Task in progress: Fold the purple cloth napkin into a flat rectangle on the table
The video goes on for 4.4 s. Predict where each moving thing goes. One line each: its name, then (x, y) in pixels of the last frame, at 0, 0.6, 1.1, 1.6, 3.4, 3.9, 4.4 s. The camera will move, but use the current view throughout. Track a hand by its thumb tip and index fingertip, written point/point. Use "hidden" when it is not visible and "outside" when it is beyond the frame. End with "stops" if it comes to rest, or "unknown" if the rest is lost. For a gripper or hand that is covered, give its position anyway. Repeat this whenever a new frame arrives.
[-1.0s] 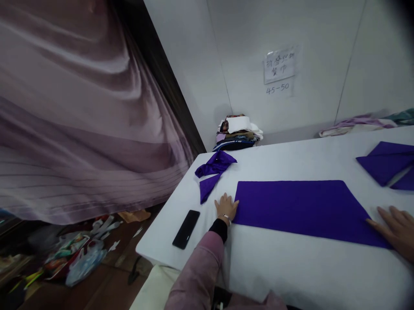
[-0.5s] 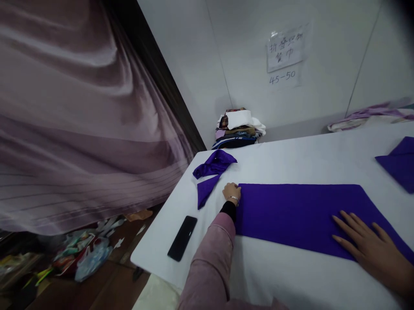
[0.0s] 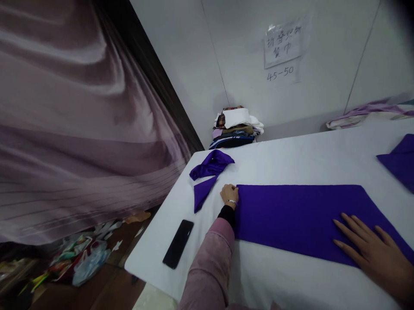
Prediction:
purple cloth napkin: (310, 219) (311, 219) (313, 224) (302, 218) (315, 224) (315, 223) (310, 221)
left hand: (236, 188)/(236, 190) (235, 197)/(234, 198) (233, 217)/(231, 216) (231, 218)/(230, 222) (233, 225)/(231, 233) stops

